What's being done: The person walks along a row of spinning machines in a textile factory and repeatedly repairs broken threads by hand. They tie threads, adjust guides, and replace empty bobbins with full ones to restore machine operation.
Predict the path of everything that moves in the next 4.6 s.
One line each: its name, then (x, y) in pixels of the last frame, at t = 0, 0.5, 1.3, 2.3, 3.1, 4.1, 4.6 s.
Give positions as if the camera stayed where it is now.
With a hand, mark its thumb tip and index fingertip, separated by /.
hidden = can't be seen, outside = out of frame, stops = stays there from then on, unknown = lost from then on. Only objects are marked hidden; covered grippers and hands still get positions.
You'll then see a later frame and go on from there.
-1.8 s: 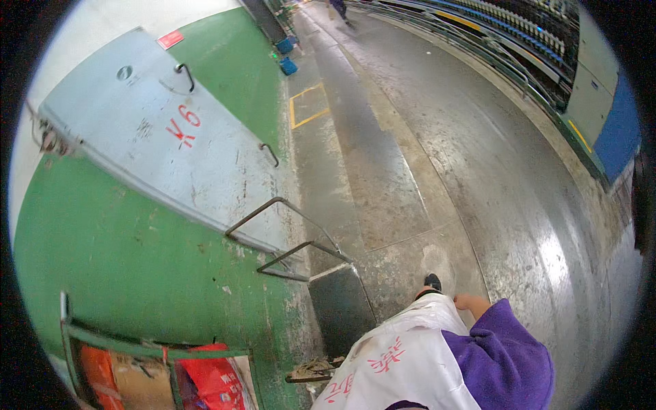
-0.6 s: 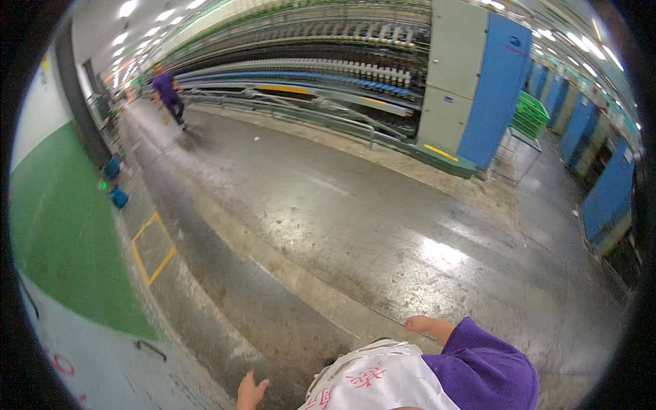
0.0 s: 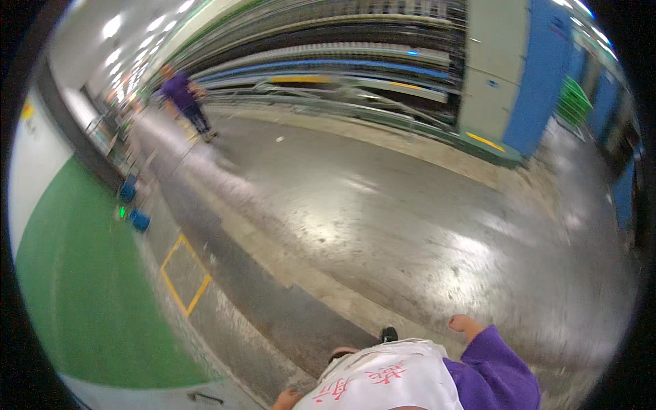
left hand: (304, 393)/(298, 389) (266, 300)/(263, 300) (259, 239)/(259, 241) (253, 183)/(252, 186) (298, 103)/(300, 104) (374, 48)/(379, 50) (390, 15)/(392, 15)
right hand: (448, 328)/(448, 324) (381, 274)/(383, 273) (368, 195)/(370, 194) (322, 191)/(325, 193) (362, 165)/(366, 167) (402, 153)/(403, 155) (414, 20)/(414, 20)

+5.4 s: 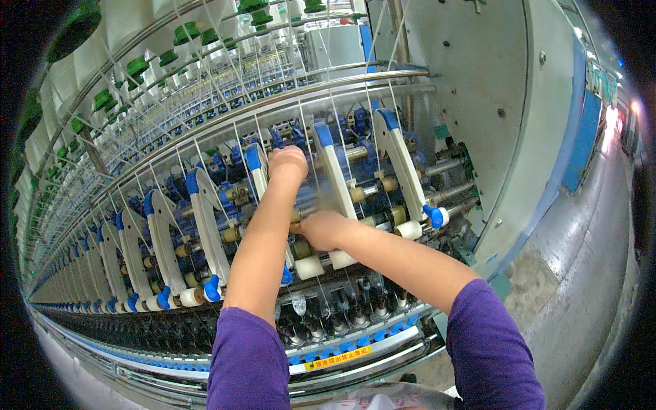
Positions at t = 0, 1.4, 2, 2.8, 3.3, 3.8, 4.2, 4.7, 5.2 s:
left hand: (297, 167)/(291, 154) outside (309, 399)/(307, 395) outside outside outside/(308, 409) outside outside/(307, 408) outside
right hand: (318, 236)/(292, 232) (302, 224)/(295, 217) (338, 311)/(336, 300) (332, 305)/(343, 306) (343, 315)/(344, 311) (338, 308)/(336, 304) (333, 308)/(338, 306) (337, 305)/(335, 301) (331, 308)/(338, 305)

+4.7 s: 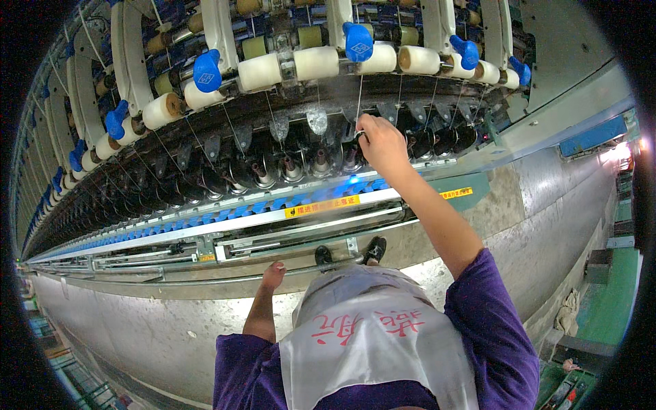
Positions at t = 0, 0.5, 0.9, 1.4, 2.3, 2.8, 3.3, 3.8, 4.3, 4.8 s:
left hand: (286, 271)/(283, 266) (284, 278)/(281, 274) (276, 271)/(273, 267) (297, 261)/(296, 255) (285, 270)/(282, 266) (283, 273)/(280, 269) (284, 274)/(280, 271) (320, 245)/(320, 240) (339, 207)/(336, 203) (344, 204)/(345, 196)
right hand: (363, 133)/(364, 127) (353, 136)/(364, 133) (355, 135)/(367, 137) (354, 147)/(365, 145) (359, 123)/(368, 122) (355, 124)/(365, 120) (358, 142)/(369, 142) (441, 286)/(444, 285) (436, 285)/(439, 279) (503, 224)/(455, 224)

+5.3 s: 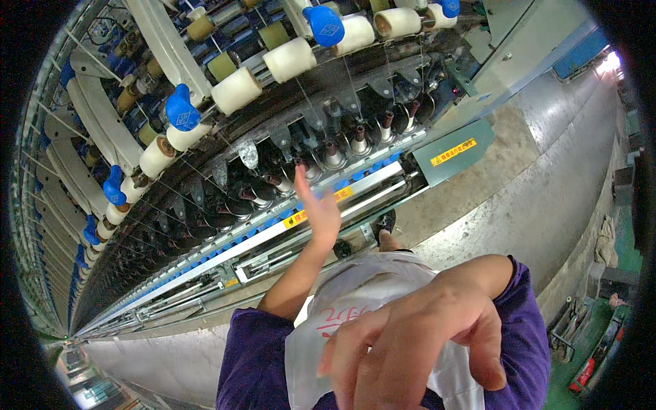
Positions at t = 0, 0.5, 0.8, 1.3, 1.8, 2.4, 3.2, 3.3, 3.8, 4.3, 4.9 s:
maroon bobbin with white yarn: (306, 170) (294, 158) (259, 223) (315, 204) (333, 210) (254, 260) (229, 272) (230, 273) (234, 261) (238, 233) (288, 164)
left hand: (324, 192)/(296, 168) (289, 142)/(278, 139) (230, 205)/(218, 191) (321, 231)/(315, 196) (341, 245)/(326, 219) (264, 264)/(258, 255) (220, 269)/(223, 266) (223, 270)/(224, 266) (227, 257)/(230, 254) (237, 237)/(229, 224) (290, 158)/(273, 154)
right hand: (501, 369)/(379, 406) (267, 90)/(238, 65) (306, 139)/(283, 111) (345, 228)/(339, 230) (336, 186)/(346, 194) (370, 156)/(374, 160) (316, 183)/(318, 178) (316, 183)/(318, 176) (330, 176)/(323, 170) (337, 226)/(334, 225) (388, 251)/(381, 248)

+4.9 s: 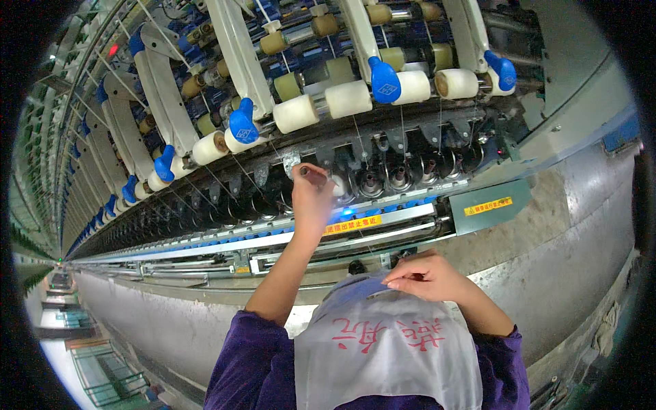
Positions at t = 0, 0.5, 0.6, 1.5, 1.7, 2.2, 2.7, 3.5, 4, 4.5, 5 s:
maroon bobbin with white yarn: (327, 182) (341, 190) stops
left hand: (330, 178)/(316, 170) (345, 189)/(336, 182) (340, 206)/(336, 196) (332, 273)/(331, 274) (313, 290)/(311, 290) (321, 283)/(321, 283) (302, 303)/(303, 304) (266, 347)/(273, 339) (258, 351)/(269, 337) (268, 322)/(271, 317) (315, 256)/(309, 231)
right hand: (391, 289)/(386, 284) (442, 322)/(432, 316) (440, 322)/(430, 310) (356, 207)/(358, 207) (350, 172)/(352, 165) (330, 69)/(309, 63) (339, 61)/(320, 47) (382, 229)/(382, 228) (387, 254)/(387, 253) (401, 268)/(400, 267) (325, 264)/(322, 254)

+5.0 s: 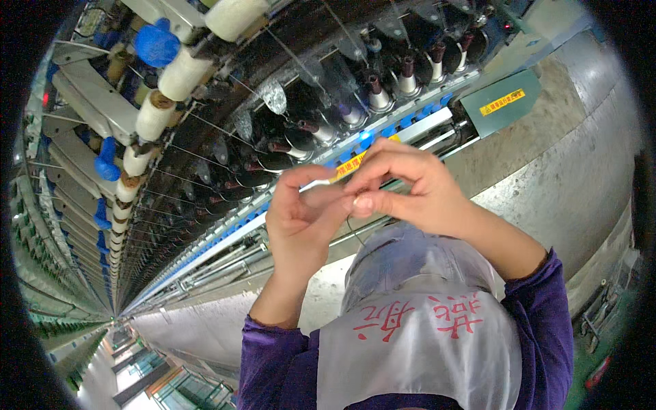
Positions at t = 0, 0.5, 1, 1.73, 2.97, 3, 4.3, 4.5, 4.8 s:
thin metal pick: (353, 228) (339, 138) (260, 56) (259, 51) (261, 52) (260, 51) (261, 50) stops
left hand: (345, 200)/(325, 168) (331, 154)/(359, 147) (261, 73)/(278, 62) (260, 62)/(274, 54) (261, 65)/(276, 58) (261, 64)/(276, 57) (263, 58)/(275, 52) stops
right hand: (362, 206)/(354, 193) (335, 117)/(331, 119) (306, 47)/(299, 36) (302, 32)/(295, 30) (301, 39)/(293, 34) (301, 39)/(292, 33) stops

